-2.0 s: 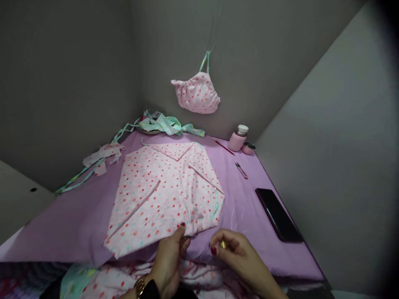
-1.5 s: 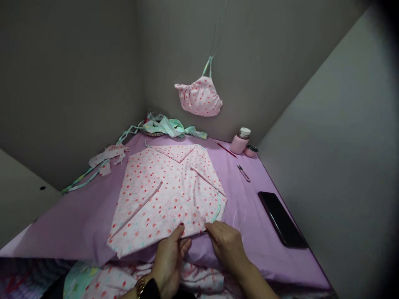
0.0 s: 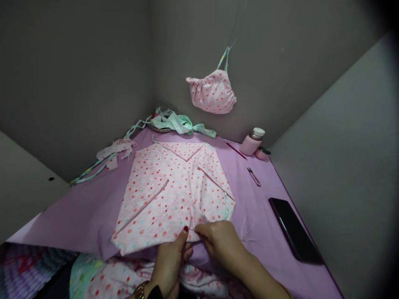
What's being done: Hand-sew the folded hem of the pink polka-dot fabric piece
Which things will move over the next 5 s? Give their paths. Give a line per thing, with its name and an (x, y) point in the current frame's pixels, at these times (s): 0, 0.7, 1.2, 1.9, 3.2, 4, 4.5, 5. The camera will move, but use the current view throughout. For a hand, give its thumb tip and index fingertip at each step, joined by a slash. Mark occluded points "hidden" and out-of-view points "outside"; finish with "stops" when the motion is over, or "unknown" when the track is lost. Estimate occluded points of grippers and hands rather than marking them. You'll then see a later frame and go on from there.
sewing needle with white thread: (194, 230) (194, 230) (192, 230) (189, 229) (265, 203) (297, 203) (234, 210) (205, 243)
right hand: (204, 235)/(199, 239) (199, 230)/(194, 236) (197, 230)/(192, 235) (195, 229)/(191, 230) (261, 208)/(259, 204) (310, 203)/(298, 206) (236, 216)/(234, 207) (212, 243)/(208, 248)

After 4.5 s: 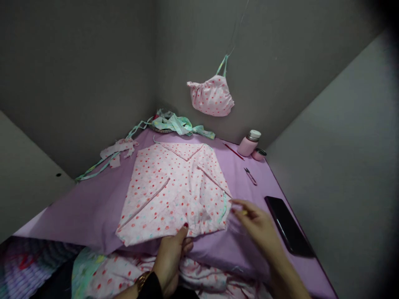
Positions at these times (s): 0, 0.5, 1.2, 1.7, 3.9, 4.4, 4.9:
sewing needle with white thread: (231, 205) (204, 236) (204, 223) (197, 222) (189, 226) stops
left hand: (188, 226)/(191, 231) (189, 225)/(192, 234) (187, 225)/(188, 231) (180, 225)/(184, 229) (184, 223)/(188, 233) (186, 225)/(187, 235) unknown
right hand: (233, 211)/(231, 202) (211, 236)/(207, 240) (208, 225)/(203, 220) (201, 224)/(197, 228) (196, 227)/(187, 230) stops

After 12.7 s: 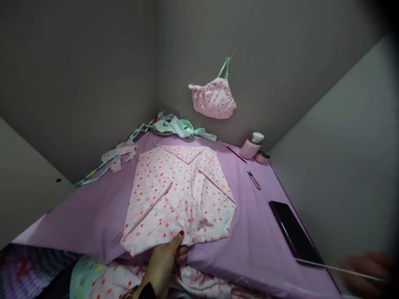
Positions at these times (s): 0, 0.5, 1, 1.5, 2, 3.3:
sewing needle with white thread: hidden hidden (301, 210) (201, 255) (233, 272) hidden
left hand: (186, 231)/(188, 249) (182, 232)/(190, 248) (186, 231)/(189, 246) (183, 232)/(190, 245) (183, 232)/(189, 244) (182, 233)/(183, 233)

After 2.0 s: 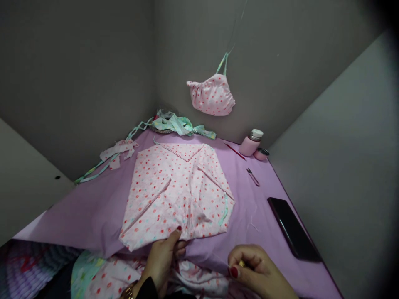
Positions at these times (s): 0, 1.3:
left hand: (181, 228)/(187, 239) (180, 229)/(181, 229)
right hand: (229, 266)/(231, 276) (232, 232)/(220, 226)

